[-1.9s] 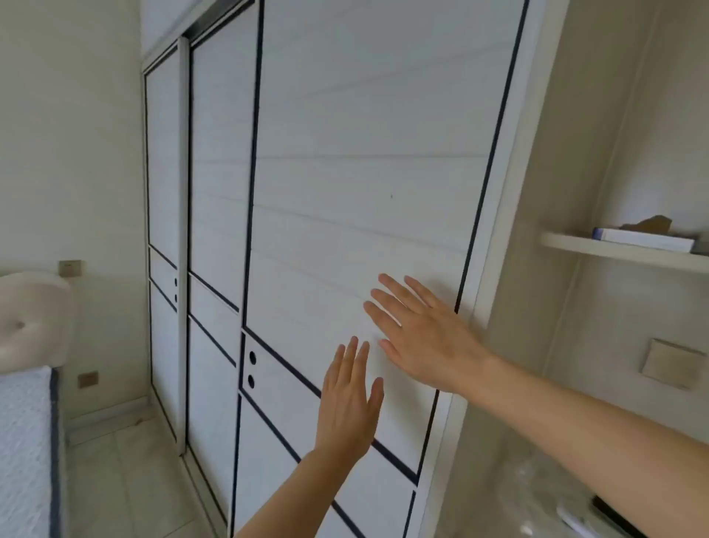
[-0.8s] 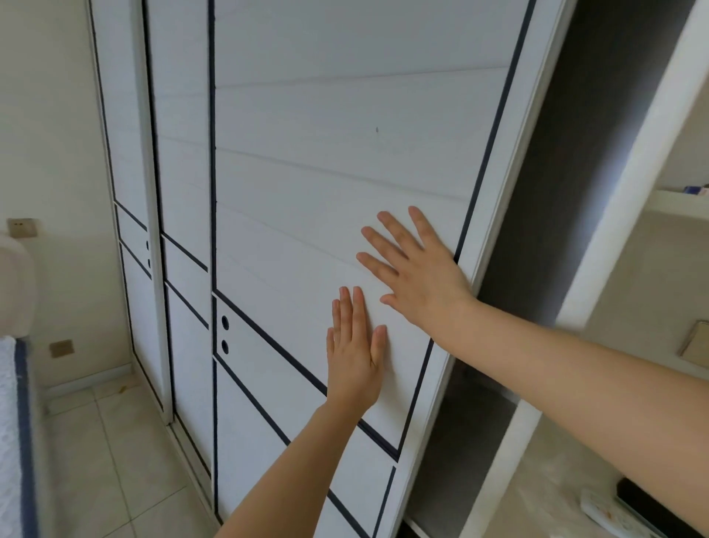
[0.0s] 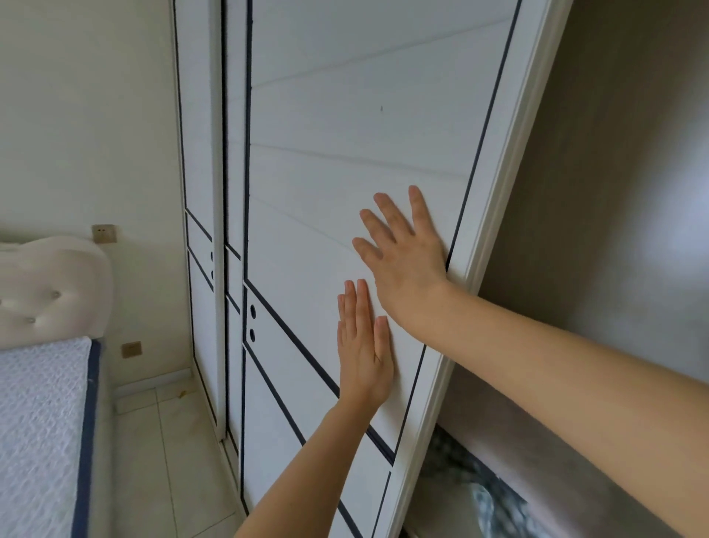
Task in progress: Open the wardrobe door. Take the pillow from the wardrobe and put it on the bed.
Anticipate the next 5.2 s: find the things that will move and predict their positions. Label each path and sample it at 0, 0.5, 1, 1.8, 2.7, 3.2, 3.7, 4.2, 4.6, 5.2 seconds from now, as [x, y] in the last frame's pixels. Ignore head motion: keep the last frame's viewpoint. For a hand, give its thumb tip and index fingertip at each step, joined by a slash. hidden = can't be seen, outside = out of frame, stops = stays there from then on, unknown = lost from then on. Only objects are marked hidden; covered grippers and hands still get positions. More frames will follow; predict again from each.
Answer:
white sliding wardrobe door with black trim: [346, 244] [303, 222] [260, 205] [255, 204] [311, 269] stops
grey pillow with blue quilted panel: [521, 449] [521, 449] [521, 449] [521, 449] [521, 449] [521, 449] [438, 363] [439, 365] [451, 356] [463, 349]
left hand: [379, 316]/[359, 283] [324, 274]/[311, 252] [285, 248]/[275, 230] [279, 242]/[275, 226] [402, 355]/[407, 347] [421, 360]/[406, 339] [419, 359]/[373, 338] [410, 354]/[366, 337] [420, 350]/[376, 322] [417, 336]/[361, 290]
right hand: [368, 276]/[349, 224] [324, 260]/[304, 215] [279, 228]/[265, 196] [268, 215]/[260, 182] [463, 324]/[467, 314] [486, 342]/[495, 329] [468, 316]/[487, 314] [467, 310]/[496, 312] [496, 306]/[527, 313] [559, 325]/[595, 345]

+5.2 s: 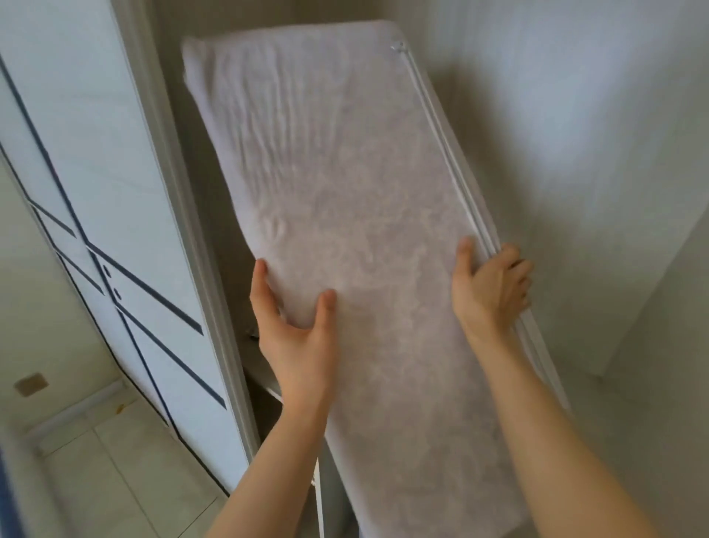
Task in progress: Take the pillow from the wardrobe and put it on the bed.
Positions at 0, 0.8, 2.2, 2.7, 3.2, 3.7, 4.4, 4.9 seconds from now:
grey pillow with blue quilted panel: [382, 288] [239, 326] outside outside outside outside outside outside
left hand: [329, 290]/[258, 257] [98, 365]/[86, 388] outside outside outside outside outside outside
right hand: [468, 242]/[502, 253] [360, 317]/[392, 296] outside outside outside outside outside outside

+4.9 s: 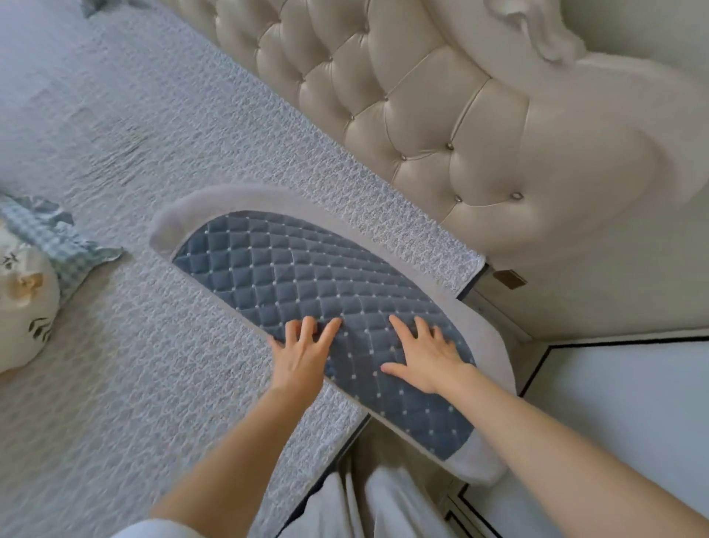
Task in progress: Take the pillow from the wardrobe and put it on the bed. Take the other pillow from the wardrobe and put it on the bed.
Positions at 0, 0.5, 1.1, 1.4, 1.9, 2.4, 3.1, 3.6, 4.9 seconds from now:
grey pillow with blue quilted panel: [338, 311] [316, 335] [318, 328] [319, 289] [327, 192] [334, 187] [333, 187] [336, 192] hidden
left hand: [317, 367]/[334, 313] [319, 371]/[284, 358] [312, 363]/[280, 381] [320, 324]/[285, 336] [340, 254]/[317, 256] [351, 266]/[315, 269] [351, 296]/[333, 263] [348, 342]/[346, 334] outside
right hand: [381, 360]/[395, 313] [375, 342]/[383, 309] [369, 289]/[389, 286] [364, 239]/[375, 238] [408, 201]/[412, 192] [420, 233]/[436, 243] [420, 251]/[437, 235] [384, 325]/[378, 306] outside

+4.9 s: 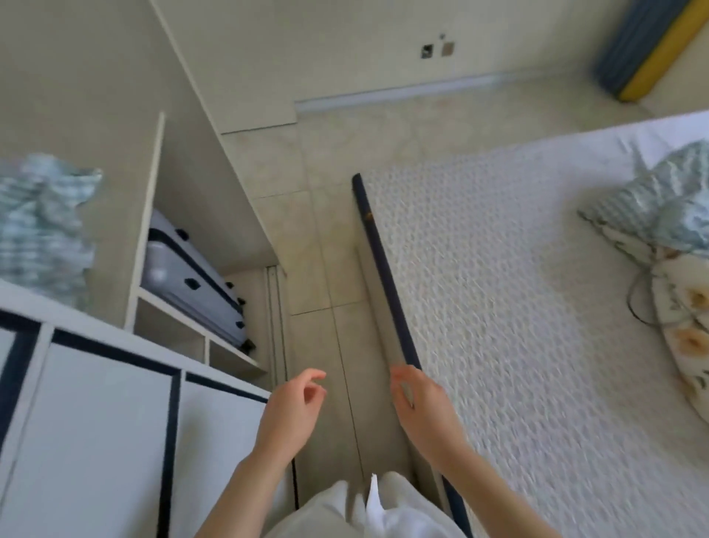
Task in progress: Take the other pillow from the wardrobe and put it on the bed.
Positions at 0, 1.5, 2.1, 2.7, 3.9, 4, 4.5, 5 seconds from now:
floral pillow with green checked back: [39, 233] [39, 233] [39, 233] outside outside outside outside outside
left hand: [321, 388]/[327, 375] [45, 261]/[1, 253] [26, 305]/outside [20, 302]/outside outside outside outside outside
right hand: [401, 386]/[399, 387] [46, 198]/[22, 192] [14, 236]/outside [59, 225]/outside outside outside outside outside

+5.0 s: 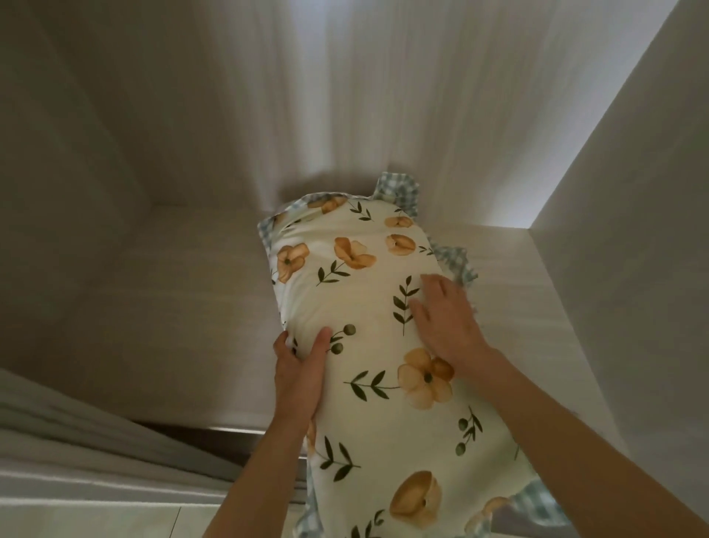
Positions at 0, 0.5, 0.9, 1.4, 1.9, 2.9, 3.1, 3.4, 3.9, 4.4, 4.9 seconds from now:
floral pillow with green checked back: [382, 355] [405, 389] [420, 455] outside outside outside outside outside outside hidden hidden
left hand: [333, 326]/[293, 327] [362, 384]/[312, 392] [402, 500]/[324, 489] outside unknown
right hand: [415, 297]/[428, 276] [451, 336]/[476, 309] [483, 395]/[496, 363] outside/[453, 448] outside outside outside outside unknown

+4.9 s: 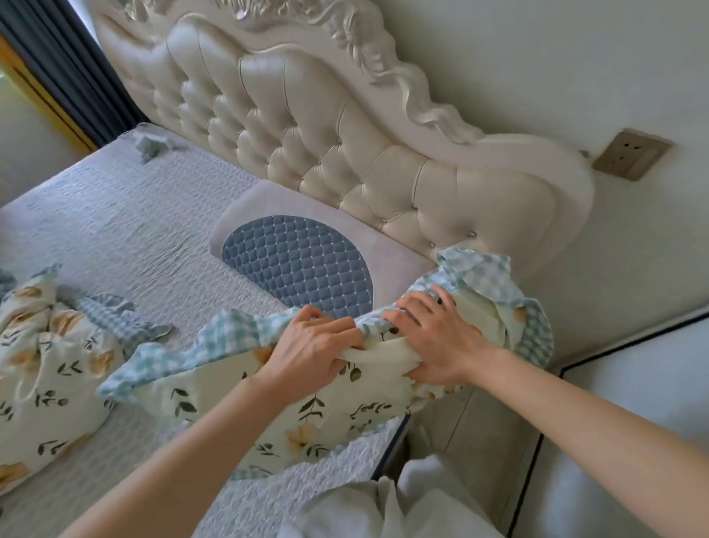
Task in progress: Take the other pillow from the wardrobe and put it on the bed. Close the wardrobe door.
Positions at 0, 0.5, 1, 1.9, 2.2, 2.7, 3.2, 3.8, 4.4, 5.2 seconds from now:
floral pillow with green checked back: [338, 372] [348, 273] [363, 273] [330, 241] [311, 230] [318, 226] [322, 234] [322, 257] [322, 257] hidden
left hand: [336, 346]/[353, 348] [327, 238]/[338, 237] [318, 292]/[293, 303] [315, 262]/[296, 270] [334, 260]/[295, 267] [359, 278]/[343, 281] [364, 282]/[343, 307] [321, 343]/[323, 336] outside unknown
right hand: [403, 378]/[388, 318] [371, 271]/[364, 237] [394, 232]/[382, 223] [356, 196]/[364, 206] [358, 208]/[368, 209] [390, 225]/[400, 227] [398, 231]/[409, 230] [357, 305]/[345, 290] [331, 462]/[303, 468] unknown

